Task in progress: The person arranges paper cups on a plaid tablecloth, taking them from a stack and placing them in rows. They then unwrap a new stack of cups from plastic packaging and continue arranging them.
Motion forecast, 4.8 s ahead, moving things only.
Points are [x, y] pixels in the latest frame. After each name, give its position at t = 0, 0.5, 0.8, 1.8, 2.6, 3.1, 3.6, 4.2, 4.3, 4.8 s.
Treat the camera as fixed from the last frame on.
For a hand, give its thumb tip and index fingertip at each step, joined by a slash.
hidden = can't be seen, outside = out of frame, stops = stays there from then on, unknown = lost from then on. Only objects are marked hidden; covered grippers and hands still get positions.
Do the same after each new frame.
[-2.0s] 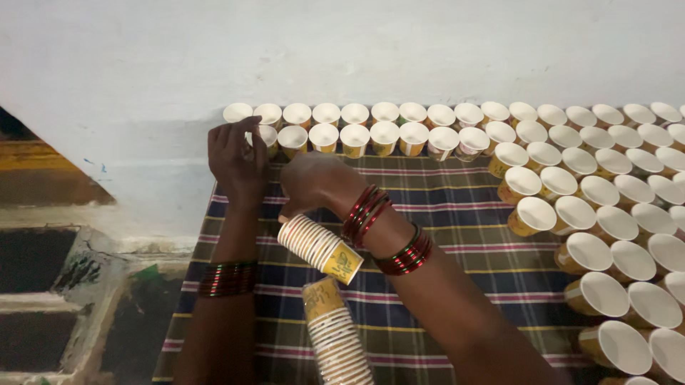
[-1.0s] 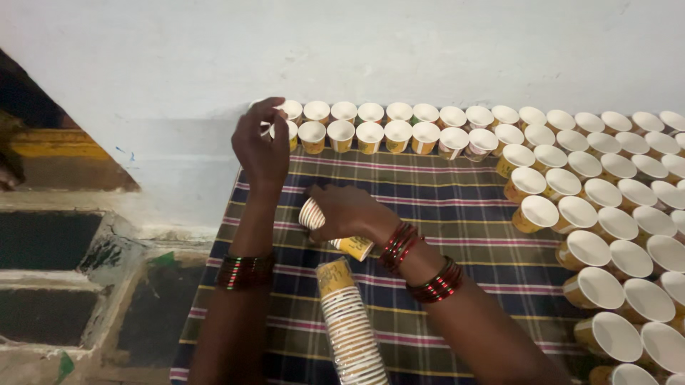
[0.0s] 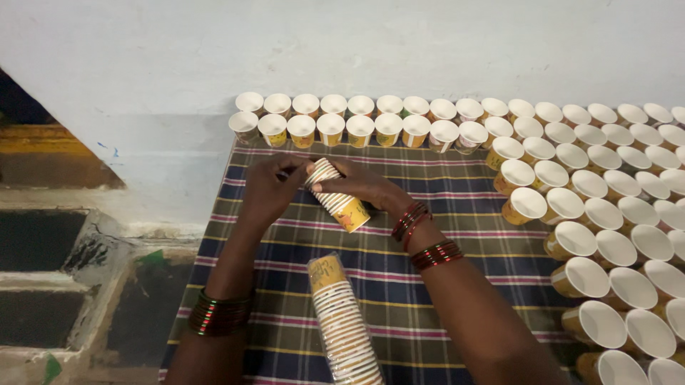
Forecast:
yellow paper cup: hidden [312, 167] [286, 147] [237, 151] stops
yellow paper cup: hidden hidden hidden hidden hidden hidden hidden [296, 160] [269, 142] [256, 146]
left hand: [308, 167]/[308, 163] [303, 166]/[305, 158] [269, 146]/[267, 141] [235, 161]/[238, 154] [226, 161]/[233, 152] [294, 170]/[290, 161] [304, 181]/[305, 175] [282, 165]/[276, 159] [256, 151]/[250, 148] [250, 160]/[248, 155]
right hand: [315, 188]/[311, 170] [317, 184]/[312, 166] [321, 177]/[312, 162] [320, 181]/[304, 162] [322, 184]/[304, 162] [319, 183]/[309, 172] [321, 178]/[309, 166] [323, 173]/[309, 166] [322, 174]/[302, 164] [319, 174]/[298, 170]

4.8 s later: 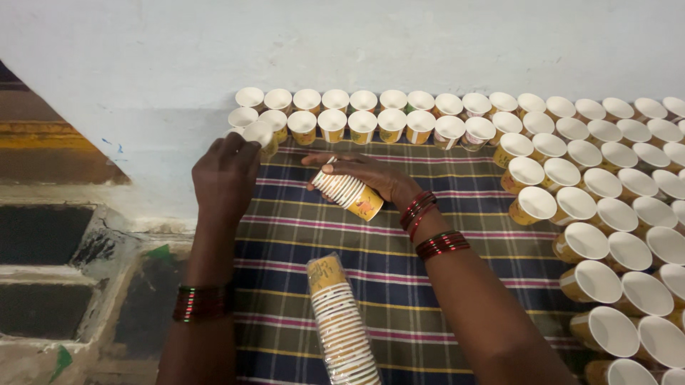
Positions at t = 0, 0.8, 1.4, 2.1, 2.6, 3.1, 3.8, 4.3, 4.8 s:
green paper cup: hidden hidden hidden [316, 166] [295, 146] [298, 150] stops
left hand: [255, 153]/[254, 148] [263, 160]/[262, 159] [302, 170]/[298, 163] [305, 170]/[304, 169] [287, 158]/[283, 151] [296, 164]/[292, 165] [297, 164]/[296, 157] [283, 151]/[281, 146] [323, 188]/[324, 183]
right hand: [325, 168]/[303, 164] [324, 169]/[304, 165] [324, 168]/[311, 163] [328, 168]/[321, 159] [326, 172]/[306, 167] [326, 176]/[311, 181] [324, 177]/[309, 179] [326, 177]/[308, 179] [328, 176]/[307, 165]

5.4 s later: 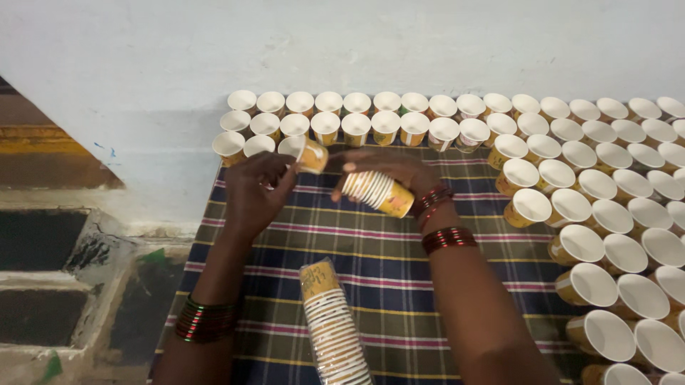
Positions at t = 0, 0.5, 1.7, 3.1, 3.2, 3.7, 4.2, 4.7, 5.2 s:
short stack of paper cups: [378, 191] [404, 169] [395, 174] [342, 150] [331, 150] [192, 117] [155, 141] [158, 151] [161, 150]
orange-yellow paper cup: [310, 155] [322, 150] [327, 152] hidden hidden [322, 148] stops
left hand: [297, 166]/[293, 163] [317, 172]/[316, 161] [313, 171]/[320, 156] [345, 181]/[336, 158] [342, 174]/[331, 155] [228, 130]/[167, 109] [189, 146]/[129, 138] [189, 150]/[138, 152] [192, 149]/[141, 149]
right hand: [350, 162]/[333, 164] [390, 127]/[356, 124] [380, 134]/[350, 134] [342, 108]/[327, 97] [324, 110]/[311, 96] [324, 101]/[313, 96] [261, 199]/[267, 194] [266, 199]/[266, 185] [266, 191]/[274, 186]

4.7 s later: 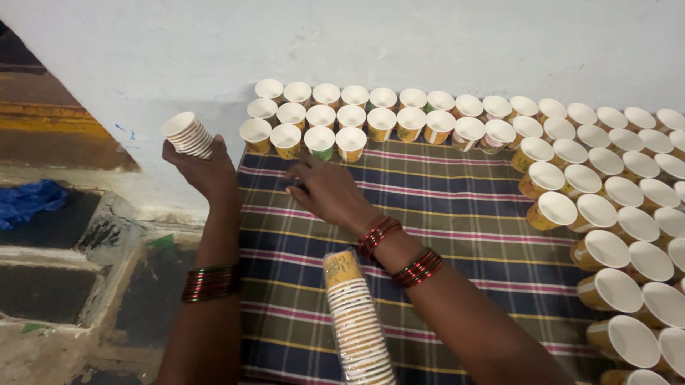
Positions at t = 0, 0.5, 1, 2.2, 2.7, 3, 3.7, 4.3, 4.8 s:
short stack of paper cups: [189, 137] [193, 136] [195, 134] [197, 134] [200, 134] [201, 132] [303, 126] [317, 141] [314, 138]
yellow paper cup: hidden hidden hidden hidden hidden hidden hidden [327, 122] [383, 94]
left hand: [219, 139]/[171, 137] [222, 138]/[175, 134] [223, 137]/[175, 131] [226, 138]/[178, 131] [228, 138]/[180, 130] [230, 136]/[181, 128] [327, 144]/[287, 104] [337, 158]/[301, 113] [332, 154]/[296, 110]
right hand: [292, 191]/[292, 178] [292, 183]/[300, 179] [310, 175]/[322, 184] [329, 168]/[345, 176] [341, 169]/[352, 172] [342, 170]/[352, 166] [332, 166]/[353, 177] [348, 136]/[342, 130] [407, 101]/[404, 94]

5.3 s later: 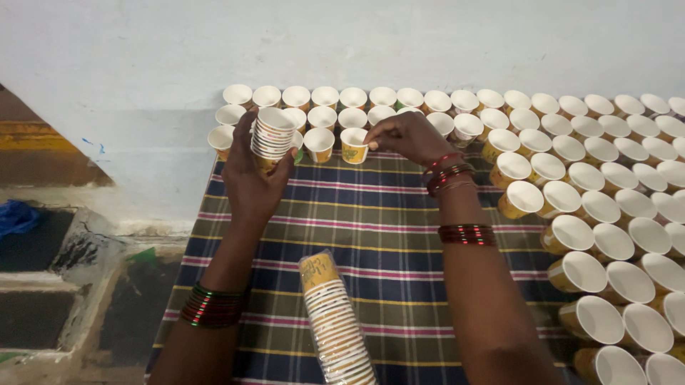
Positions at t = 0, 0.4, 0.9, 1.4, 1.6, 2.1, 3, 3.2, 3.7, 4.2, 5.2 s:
short stack of paper cups: [272, 138] [272, 139] [273, 139] [275, 141] [276, 141] [284, 141] [290, 146] [289, 146] [289, 147] [289, 147] [301, 153]
yellow paper cup: hidden hidden hidden hidden hidden hidden [319, 110] [365, 104] [382, 143] [377, 143] hidden
left hand: [294, 151]/[251, 109] [293, 153]/[252, 109] [293, 155]/[254, 109] [294, 156]/[255, 110] [296, 155]/[255, 111] [303, 155]/[267, 113] [309, 160]/[278, 115] [307, 158]/[276, 115] [310, 160]/[278, 113] [309, 160]/[277, 114] [319, 169]/[292, 122]
right hand: [371, 144]/[367, 140] [367, 150]/[361, 144] [365, 149]/[360, 145] [366, 150]/[361, 145] [366, 149]/[361, 144] [334, 129]/[327, 116] [339, 107]/[333, 104] [386, 101]/[380, 98] [399, 137]/[396, 138] [394, 141]/[392, 142] [332, 141]/[323, 134]

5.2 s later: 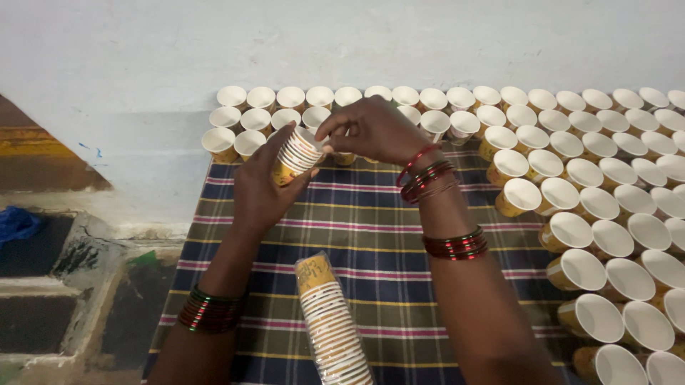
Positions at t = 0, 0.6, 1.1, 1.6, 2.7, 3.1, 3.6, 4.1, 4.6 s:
short stack of paper cups: [296, 156] [296, 158] [302, 156] [303, 154] [302, 156] [316, 168] stops
yellow paper cup: [309, 140] [309, 137] [377, 93] [412, 137] [405, 144] stops
yellow paper cup: hidden hidden hidden hidden hidden hidden [346, 134] [439, 137] [437, 148]
left hand: [315, 171]/[287, 124] [318, 170]/[289, 125] [319, 170]/[292, 124] [319, 168]/[292, 122] [319, 169]/[293, 122] [335, 182]/[317, 132] stops
right hand: [327, 143]/[318, 136] [326, 140]/[320, 138] [398, 86]/[392, 81] [426, 137]/[422, 138] [418, 149]/[415, 150] [353, 154]/[352, 145] [369, 137]/[368, 129] [459, 130]/[450, 134] [450, 148]/[444, 151]

